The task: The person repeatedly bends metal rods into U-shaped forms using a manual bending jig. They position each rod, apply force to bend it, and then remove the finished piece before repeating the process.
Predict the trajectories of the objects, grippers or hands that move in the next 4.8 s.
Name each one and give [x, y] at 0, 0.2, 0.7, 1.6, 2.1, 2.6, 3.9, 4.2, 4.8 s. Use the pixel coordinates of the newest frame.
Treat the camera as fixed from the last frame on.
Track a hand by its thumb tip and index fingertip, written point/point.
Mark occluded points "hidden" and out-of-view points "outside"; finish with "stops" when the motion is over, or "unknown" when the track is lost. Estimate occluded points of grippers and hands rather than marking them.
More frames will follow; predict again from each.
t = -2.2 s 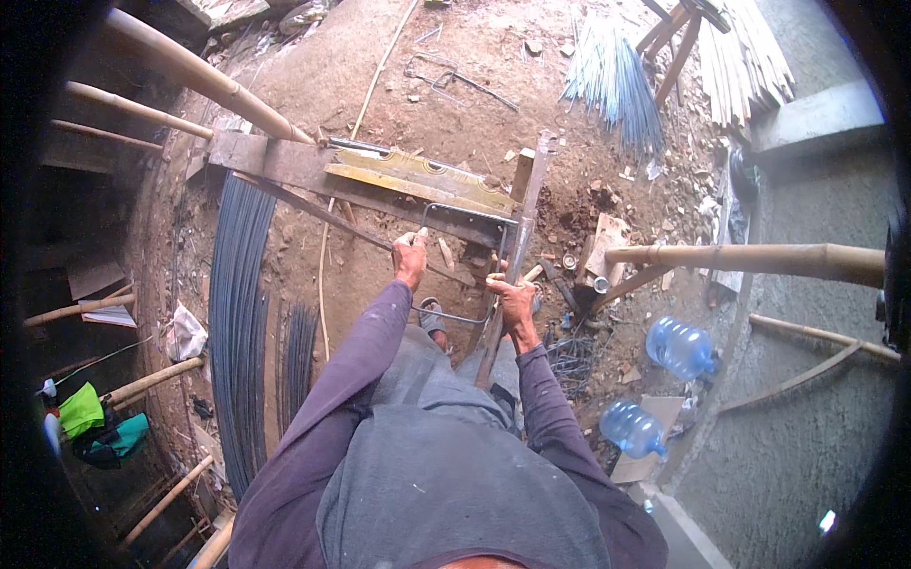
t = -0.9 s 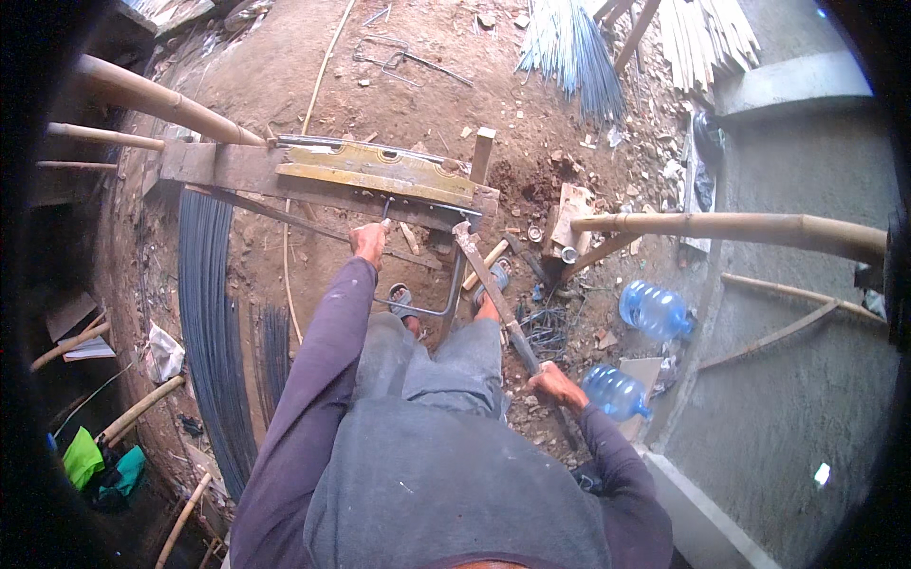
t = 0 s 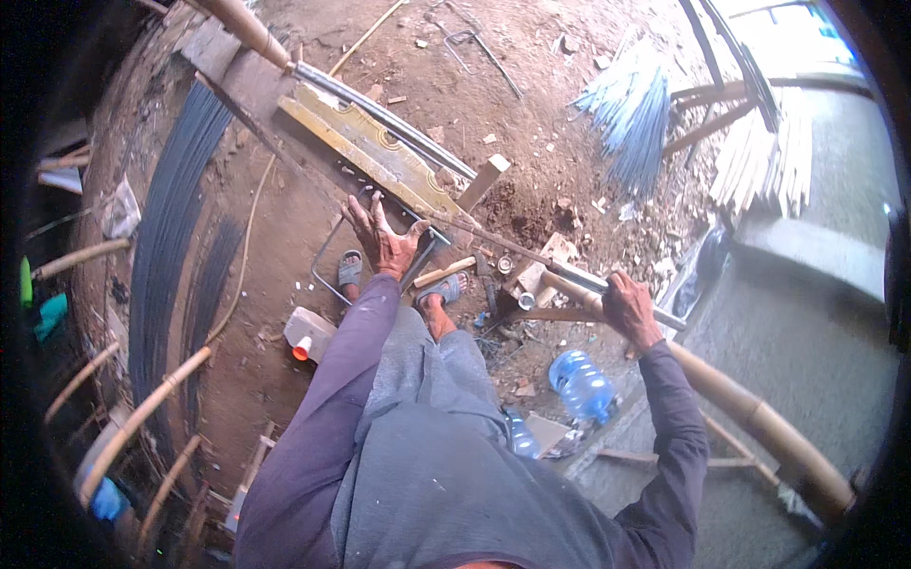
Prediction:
rectangular bent rebar stirrup: [376, 257] [370, 263] [373, 253] [374, 252] [373, 249] [375, 248] [379, 233] [416, 258] [483, 434]
long metal bending lever: [552, 266] [570, 252] [560, 202] [553, 214] [551, 246] [519, 309] [486, 383] [451, 375] [342, 415]
left hand: [429, 224]/[373, 191] [432, 230]/[377, 195] [425, 216]/[377, 194] [421, 215]/[375, 195] [420, 214]/[375, 195] [417, 213]/[373, 194] [355, 213]/[350, 205] [391, 218]/[389, 223] [457, 435]/[461, 428]
right hand: [611, 295]/[611, 286] [632, 256]/[631, 250] [611, 170]/[611, 170] [611, 190]/[611, 188] [614, 239]/[616, 234] [567, 345]/[576, 337] [476, 422]/[479, 434] [394, 405]/[391, 413] [324, 405]/[326, 404]

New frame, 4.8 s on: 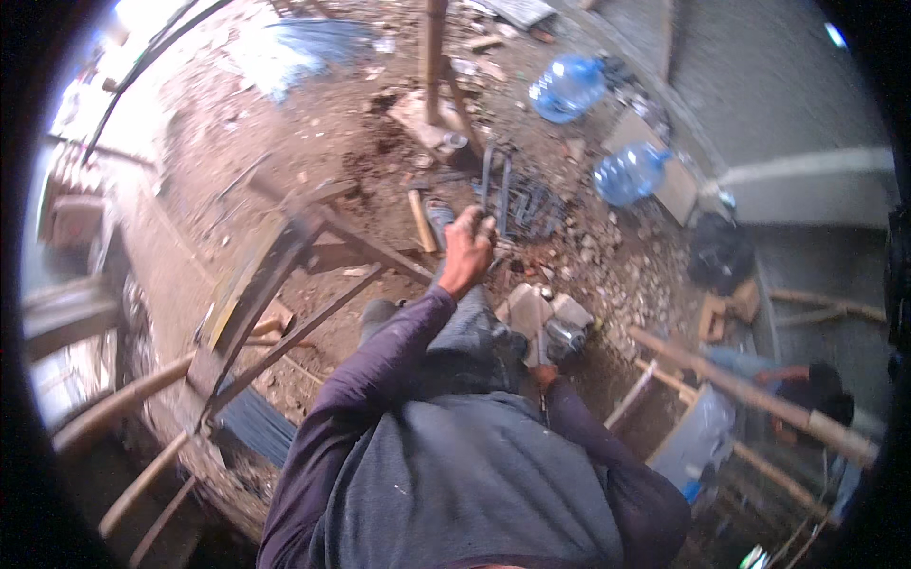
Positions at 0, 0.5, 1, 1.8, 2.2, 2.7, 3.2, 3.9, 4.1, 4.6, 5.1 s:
long metal bending lever: [542, 356] [534, 275] [519, 179] [449, 134] [401, 88] [384, 58] [384, 63] [384, 68] [392, 76] [368, 64] [415, 89]
handful of straight steel rods: hidden hidden hidden hidden hidden hidden [266, 85] [253, 67] [247, 62] [260, 81] [322, 90]
left hand: [489, 224]/[486, 218] [422, 213]/[419, 208] [319, 214]/[321, 218] [329, 126]/[331, 131] [301, 112]/[305, 123] [271, 88]/[263, 106] [272, 89]/[265, 98] [261, 70]/[265, 77] [258, 66]/[260, 74] [268, 79]/[265, 81] [309, 84]/[311, 93]
right hand: [525, 372]/[528, 369] [529, 352]/[530, 355] [549, 205]/[560, 202] [480, 139]/[490, 137] [399, 97]/[408, 95] [385, 60]/[396, 55] [382, 61]/[392, 56] [384, 71]/[394, 68] [394, 83]/[401, 82] [373, 72]/[381, 74] [416, 101]/[426, 100]

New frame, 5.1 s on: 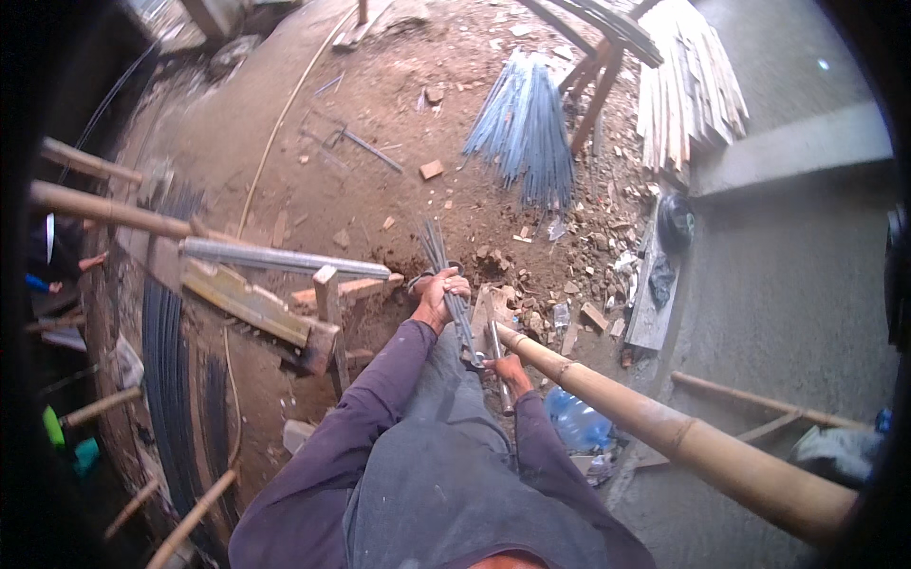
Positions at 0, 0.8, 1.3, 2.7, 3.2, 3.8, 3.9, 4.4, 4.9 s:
long metal bending lever: [497, 349] [497, 374] [488, 393] [478, 426] [480, 439] [481, 421] [479, 421] [473, 429] [476, 413]
handful of straight steel rods: [450, 292] [443, 267] [403, 301] [368, 309] [366, 307] [354, 303] stops
single straight steel rod: hidden hidden hidden hidden hidden hidden hidden [343, 294] [360, 244]
left hand: [454, 266]/[443, 278] [454, 263]/[454, 267] [412, 317]/[407, 316] [369, 310]/[361, 311] [352, 314]/[351, 311] [351, 306]/[349, 301] [355, 308]/[350, 305] [285, 300]/[285, 297] [336, 288]/[335, 271]
right hand: [483, 359]/[489, 362] [491, 397]/[505, 402] [479, 416]/[488, 421] [468, 449]/[481, 454] [470, 460]/[482, 463] [471, 441]/[485, 446] [469, 442]/[484, 446] [468, 450]/[477, 450] [472, 438]/[483, 439]

